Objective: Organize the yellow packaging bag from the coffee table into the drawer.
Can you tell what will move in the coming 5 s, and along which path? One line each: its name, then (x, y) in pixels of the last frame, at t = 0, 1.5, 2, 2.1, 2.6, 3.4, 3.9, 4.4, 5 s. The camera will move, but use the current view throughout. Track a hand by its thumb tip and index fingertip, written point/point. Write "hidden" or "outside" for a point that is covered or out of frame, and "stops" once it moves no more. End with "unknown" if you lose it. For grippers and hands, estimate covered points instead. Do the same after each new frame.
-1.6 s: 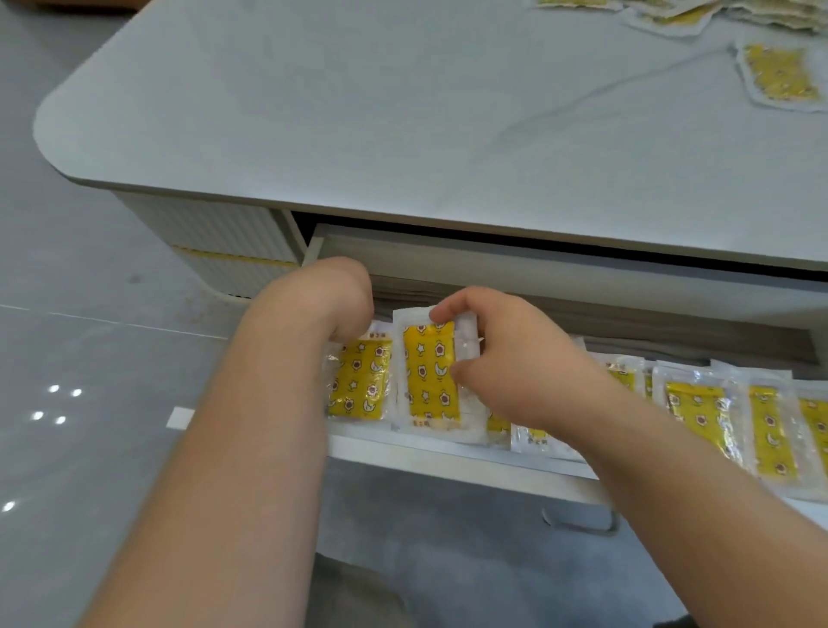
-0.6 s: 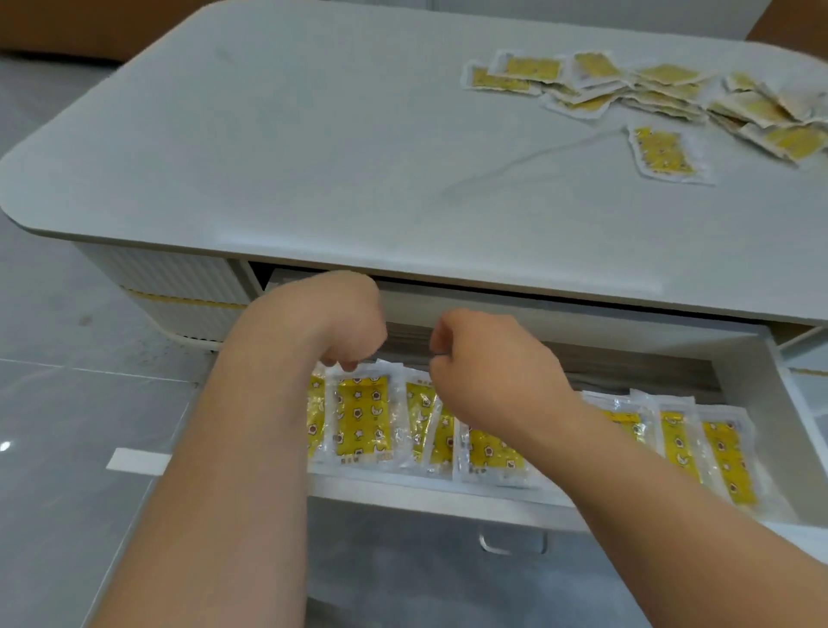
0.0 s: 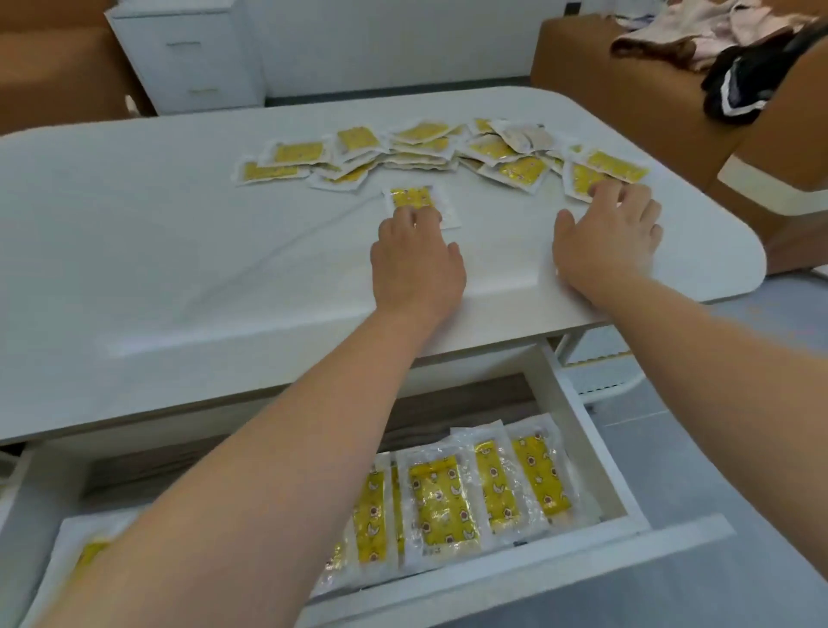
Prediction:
yellow packet with white border: (415, 203) (333, 324) (274, 458) (254, 479) (173, 536) (161, 562) (145, 569) hidden hidden
yellow packet with white border: (589, 183) (412, 278) (383, 341) (354, 364) (245, 505) (246, 548) (254, 545) (272, 536) (272, 536)
yellow packet with white border: hidden hidden (453, 285) (453, 285) (453, 285) (453, 285) (453, 285) (453, 285) (465, 269)
left hand: (451, 241)/(434, 217) (344, 334)/(301, 256) (282, 422)/(289, 396) (270, 449)/(273, 422) (169, 508)/(198, 473) (150, 514)/(164, 497) (154, 517)/(157, 489) (290, 386)/(291, 395) (494, 270)/(468, 245)
right hand: (570, 215)/(600, 200) (438, 283)/(423, 265) (399, 341)/(386, 356) (366, 364)/(352, 352) (258, 481)/(232, 494) (282, 519)/(222, 513) (301, 511)/(247, 494) (394, 345)/(372, 343) (531, 187)/(567, 160)

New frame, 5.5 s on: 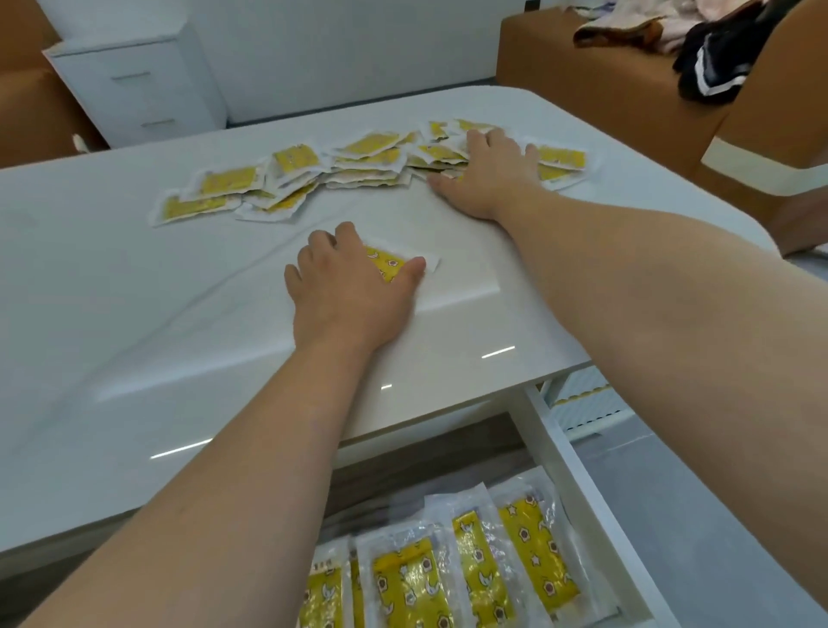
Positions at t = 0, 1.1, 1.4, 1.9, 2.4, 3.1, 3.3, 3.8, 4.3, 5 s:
yellow packet with white border: (382, 264) (324, 605) (340, 613) outside (415, 611) stops
yellow packet with white border: (498, 145) (447, 492) (500, 565) (519, 543) (522, 549) (517, 538) stops
yellow packet with white border: hidden (551, 160) (551, 160) (551, 160) (551, 160) (551, 160) (551, 160) (551, 160) (529, 154) (327, 299)
yellow packet with white border: hidden (488, 192) (488, 192) (488, 192) (488, 192) (488, 192) (488, 192) (495, 193) (492, 191) (315, 348)
left hand: (418, 256)/(349, 231) (344, 563)/(328, 542) (346, 552)/(345, 567) (384, 565)/(391, 542) (415, 570)/(419, 511) (431, 387)/(438, 366) (463, 271)/(447, 237) (505, 175)/(458, 135) (493, 185)/(456, 167) (287, 324)/(262, 337)
right hand: (432, 174)/(475, 144) (420, 463)/(416, 432) (469, 551)/(458, 524) (508, 505)/(491, 487) (505, 490)/(478, 476) (520, 388)/(473, 403) (567, 271)/(557, 236) (513, 165)/(549, 117) (528, 156)/(537, 160) (362, 312)/(339, 292)

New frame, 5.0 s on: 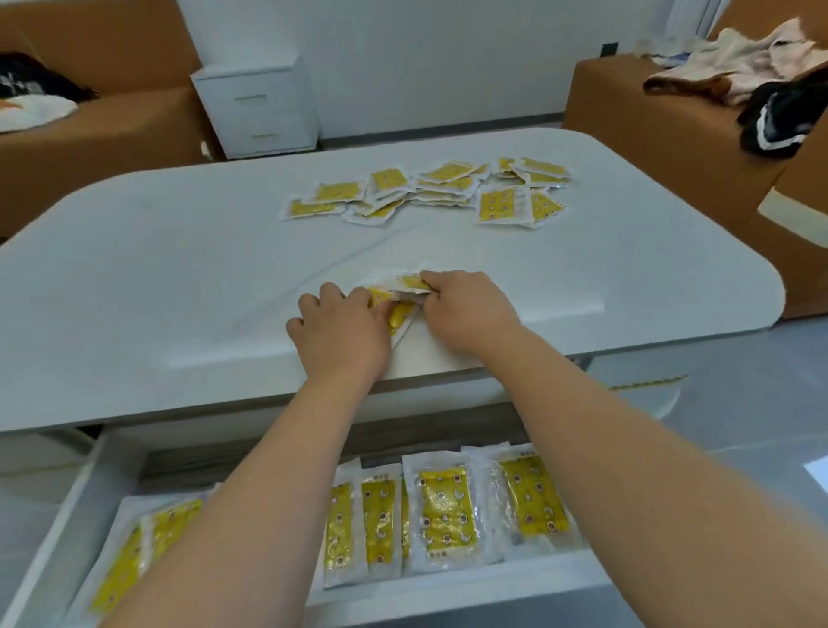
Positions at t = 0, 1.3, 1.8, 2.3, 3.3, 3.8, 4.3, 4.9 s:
yellow packet with white border: (378, 300) (298, 557) (306, 541) (309, 537) (315, 540) stops
yellow packet with white border: (414, 281) (373, 513) (360, 514) (395, 527) stops
yellow packet with white border: (399, 316) (373, 321) (373, 321) (373, 321) (350, 338) (357, 356) (365, 364) (357, 378)
yellow packet with white border: hidden (424, 308) (424, 308) (424, 308) (412, 313) (409, 340) (413, 344) (402, 356)
left hand: (384, 295)/(361, 305) (281, 508)/(308, 477) (289, 523)/(304, 483) (308, 534)/(309, 482) (372, 365)/(347, 348) (363, 359)/(348, 342) (371, 366)/(337, 318) (367, 381)/(357, 343)
right hand: (435, 294)/(418, 280) (370, 478)/(372, 498) (383, 480)/(348, 463) (401, 505)/(383, 454) (419, 390)/(415, 319) (410, 358)/(415, 346) (409, 362)/(433, 292) (398, 359)/(413, 337)

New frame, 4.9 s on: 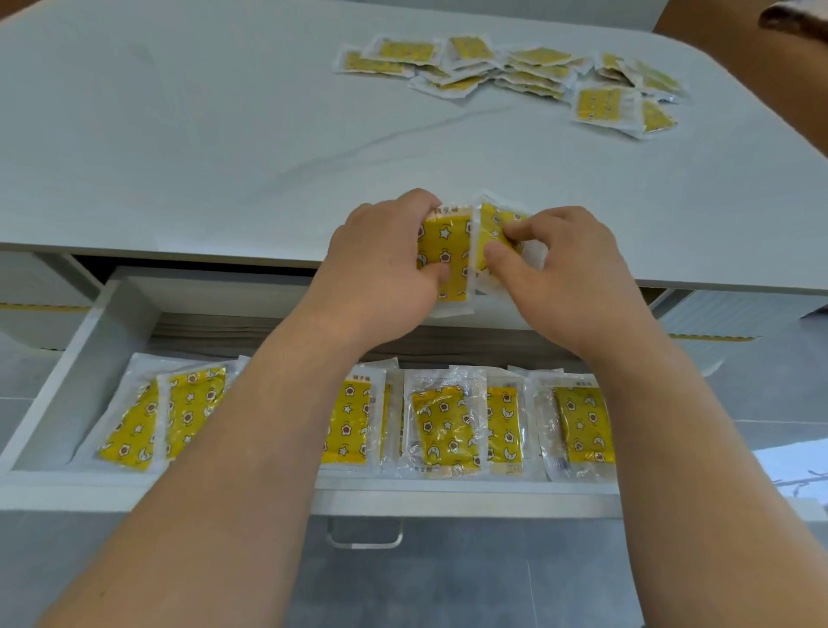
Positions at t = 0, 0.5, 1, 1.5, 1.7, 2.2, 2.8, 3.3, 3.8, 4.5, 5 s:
yellow packet with white border: (445, 256) (360, 338) (265, 371) (255, 381) (220, 377) (139, 409) (151, 412) (151, 419) (128, 404) stops
yellow packet with white border: (502, 241) (454, 289) (422, 338) (424, 336) (381, 332) (250, 413) (257, 418) stops
left hand: (452, 263)/(446, 217) (386, 327)/(371, 313) (289, 356)/(281, 343) (275, 366)/(268, 364) (241, 359)/(242, 356) (128, 368)/(133, 368) (140, 362)/(162, 359) (183, 377)/(178, 368) (263, 201)/(263, 218) (418, 75)/(407, 37) (421, 70)/(402, 48)
right hand: (493, 245)/(504, 228) (456, 288)/(453, 229) (438, 323)/(451, 344) (450, 330)/(469, 327) (385, 322)/(388, 315) (238, 364)/(217, 361) (256, 371)/(238, 367) (252, 370)/(240, 355) (345, 231)/(314, 237) (432, 71)/(455, 29) (430, 68)/(448, 46)

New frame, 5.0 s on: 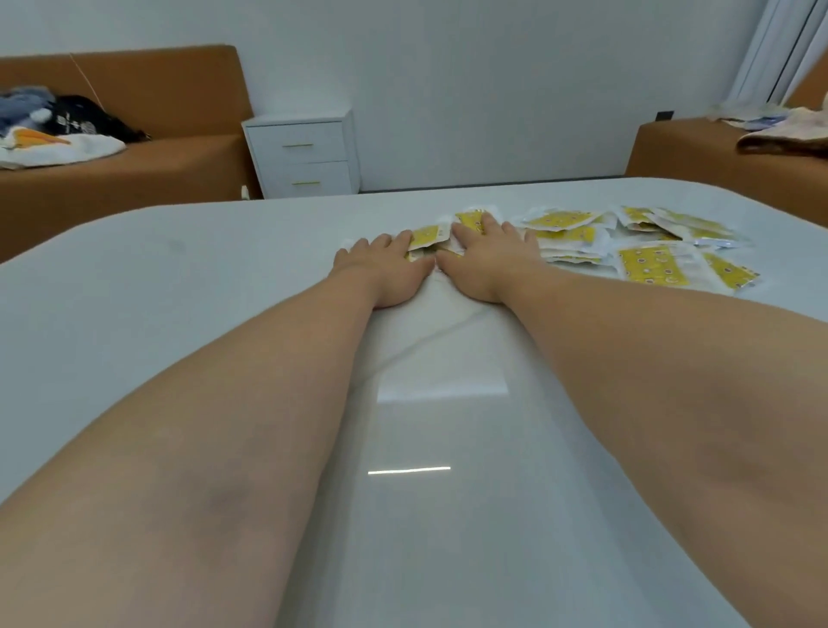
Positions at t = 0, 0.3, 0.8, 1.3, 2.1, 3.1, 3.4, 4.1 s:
yellow packet with white border: (395, 256) (386, 273) (350, 380) outside hidden outside outside outside
yellow packet with white border: hidden (471, 237) (510, 334) (560, 592) hidden outside outside outside
yellow packet with white border: (424, 237) (426, 255) (428, 365) (418, 609) hidden outside stops
yellow packet with white border: (565, 236) (556, 236) (615, 330) (680, 490) stops
left hand: (430, 254)/(406, 233) (423, 275)/(406, 250) (417, 388)/(412, 355) outside/(394, 584) unknown
right hand: (440, 251)/(455, 225) (460, 260)/(454, 237) (509, 371)/(483, 358) outside/(527, 617) outside outside outside outside

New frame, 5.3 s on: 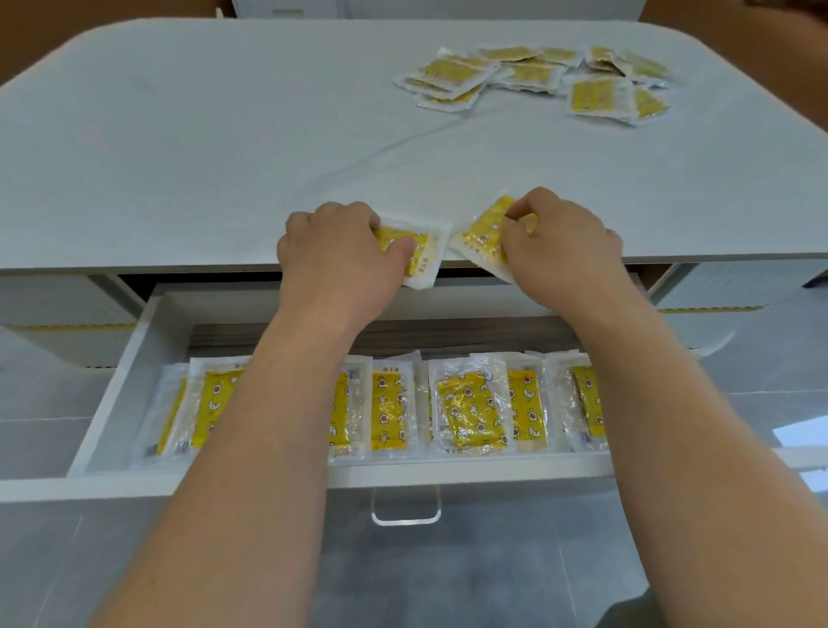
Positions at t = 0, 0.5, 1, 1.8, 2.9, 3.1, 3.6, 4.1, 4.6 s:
yellow packet with white border: (402, 250) (429, 264) (416, 417) (416, 408) stops
yellow packet with white border: (495, 232) (509, 244) (529, 364) (466, 403) stops
yellow packet with white border: hidden hidden hidden hidden (463, 80) (471, 95) (480, 191) (477, 186) (482, 111)
yellow packet with white border: (596, 96) (596, 96) (596, 96) (596, 96) (589, 97) (578, 105) (576, 203) (589, 174) (636, 136)
small stack of yellow packets: (444, 79) (444, 79) (444, 79) (444, 79) (483, 73) (496, 84) (519, 168) (515, 170) (524, 159)
yellow packet with white border: hidden hidden hidden hidden hidden hidden (543, 242) (552, 226) (593, 229)
left hand: (412, 233)/(376, 223) (429, 262)/(445, 232) (419, 376)/(448, 374) (451, 307)/(445, 308) (483, 97)/(458, 71) (485, 117)/(468, 88) (479, 224)/(476, 181) (480, 192)/(480, 169) (465, 118)/(479, 71)
right hand: (514, 219)/(509, 217) (478, 253)/(506, 189) (533, 339)/(515, 317) (489, 321)/(488, 320) (587, 95)/(605, 102) (580, 110)/(592, 104) (567, 208)/(589, 201) (571, 183)/(601, 162) (618, 155)/(636, 146)

